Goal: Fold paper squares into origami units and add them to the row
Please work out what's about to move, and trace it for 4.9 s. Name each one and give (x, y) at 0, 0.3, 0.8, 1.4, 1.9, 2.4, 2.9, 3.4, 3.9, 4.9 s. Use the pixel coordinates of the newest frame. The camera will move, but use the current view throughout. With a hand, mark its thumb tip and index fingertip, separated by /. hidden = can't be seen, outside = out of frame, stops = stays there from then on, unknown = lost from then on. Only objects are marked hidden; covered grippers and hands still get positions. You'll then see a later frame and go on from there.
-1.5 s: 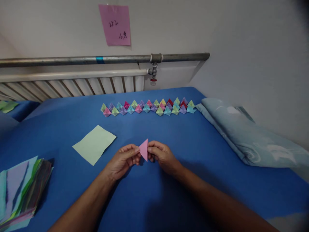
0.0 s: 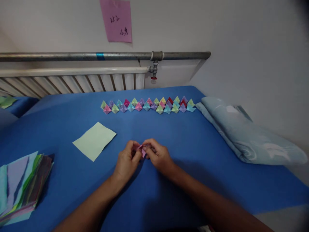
pink origami paper: (142, 150) (141, 149) (143, 148) (146, 149) (147, 149) (146, 153) (150, 159) (152, 169) (151, 170) (150, 170)
left hand: (142, 149)/(141, 148) (141, 146)/(141, 145) (145, 151)/(140, 141) (148, 151)/(144, 159) (149, 152)/(144, 161) (146, 148)/(142, 154) (145, 160)/(151, 157) (150, 171)/(152, 171) (149, 176)/(152, 172) (147, 173)/(148, 171)
right hand: (143, 148)/(141, 147) (145, 146)/(141, 146) (146, 143)/(143, 144) (146, 144)/(146, 148) (147, 143)/(149, 150) (144, 146)/(145, 149) (148, 153)/(148, 148) (155, 158)/(152, 157) (156, 176)/(149, 169) (155, 173)/(152, 173)

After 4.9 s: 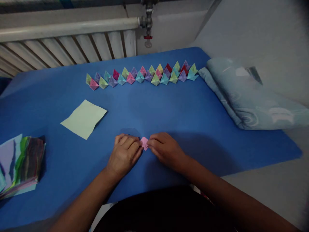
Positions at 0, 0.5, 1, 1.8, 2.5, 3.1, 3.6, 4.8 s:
pink origami paper: (144, 143) (145, 143) (145, 143) (145, 144) (145, 143) (145, 144) (145, 147) (151, 132)
left hand: (142, 146)/(143, 144) (142, 142)/(141, 144) (141, 140)/(139, 145) (141, 140)/(143, 140) (136, 154)/(142, 144) (136, 154)/(142, 145) (143, 143)/(147, 140) (152, 131)/(144, 130)
right hand: (150, 145)/(147, 146) (149, 139)/(149, 144) (150, 138)/(150, 143) (148, 139)/(150, 141) (148, 139)/(149, 142) (150, 140)/(149, 141) (152, 141)/(151, 142) (152, 135)/(156, 140)

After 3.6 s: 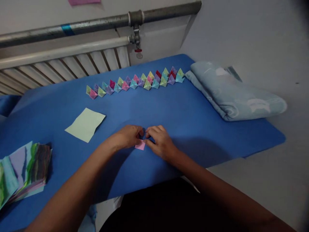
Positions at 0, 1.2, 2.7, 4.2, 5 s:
pink origami paper: (141, 145) (144, 130) (145, 142) stops
left hand: (139, 141)/(142, 138) (144, 128)/(138, 128) (143, 142)/(144, 143) stops
right hand: (147, 138)/(146, 140) (145, 132)/(149, 136) (148, 142)/(146, 141) (148, 140)/(149, 143) (150, 140)/(149, 143)

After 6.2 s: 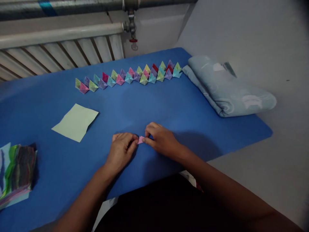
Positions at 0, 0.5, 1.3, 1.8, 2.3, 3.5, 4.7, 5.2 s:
pink origami paper: (141, 140) (141, 139) (143, 139) (142, 140) (141, 138) (140, 140) (131, 114) (130, 111)
left hand: (137, 139)/(138, 141) (134, 149)/(141, 141) (137, 147)/(143, 138) (136, 147)/(143, 138) (133, 152)/(142, 142) (130, 154)/(140, 143) (121, 113)/(125, 109) (126, 112)/(128, 110)
right hand: (143, 137)/(147, 139) (141, 138)/(147, 138) (148, 137)/(149, 138) (147, 136)/(149, 138) (144, 138)/(148, 137) (140, 139)/(146, 136) (137, 114)/(136, 117) (137, 113)/(134, 114)

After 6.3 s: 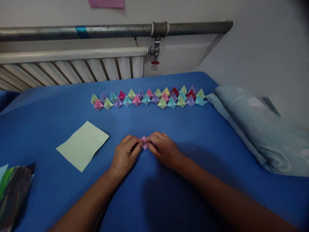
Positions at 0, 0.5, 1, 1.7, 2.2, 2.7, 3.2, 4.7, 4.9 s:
pink origami paper: (144, 142) (144, 142) (142, 142) (142, 149) (146, 153) (146, 153) (145, 153) (145, 143) (147, 142)
left hand: (141, 143)/(145, 144) (138, 140)/(139, 141) (143, 143)/(139, 138) (139, 144)/(142, 137) (144, 147)/(146, 139) (145, 148)/(144, 153) (143, 148)/(142, 154) (148, 145)/(144, 143) (148, 144)/(143, 141)
right hand: (146, 143)/(145, 145) (154, 140)/(152, 142) (153, 144)/(151, 146) (151, 143)/(151, 145) (148, 147)/(144, 149) (148, 147)/(144, 149) (147, 147)/(144, 148) (149, 146)/(146, 139) (151, 144)/(147, 136)

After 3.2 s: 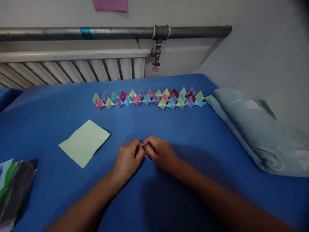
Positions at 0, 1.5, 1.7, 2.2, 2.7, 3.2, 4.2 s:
pink origami paper: (145, 151) (145, 142) (146, 141) (143, 146) (143, 148) (144, 153) (145, 148)
left hand: (143, 146)/(142, 152) (148, 143)/(144, 142) (148, 142)/(143, 140) (141, 145)/(143, 141) (140, 143)/(143, 143) (141, 144)/(143, 148) (140, 146)/(142, 142)
right hand: (146, 145)/(144, 147) (148, 145)/(146, 137) (151, 143)/(146, 135) (146, 148)/(139, 140) (149, 144)/(143, 137) (145, 145)/(143, 148) (152, 146)/(150, 148)

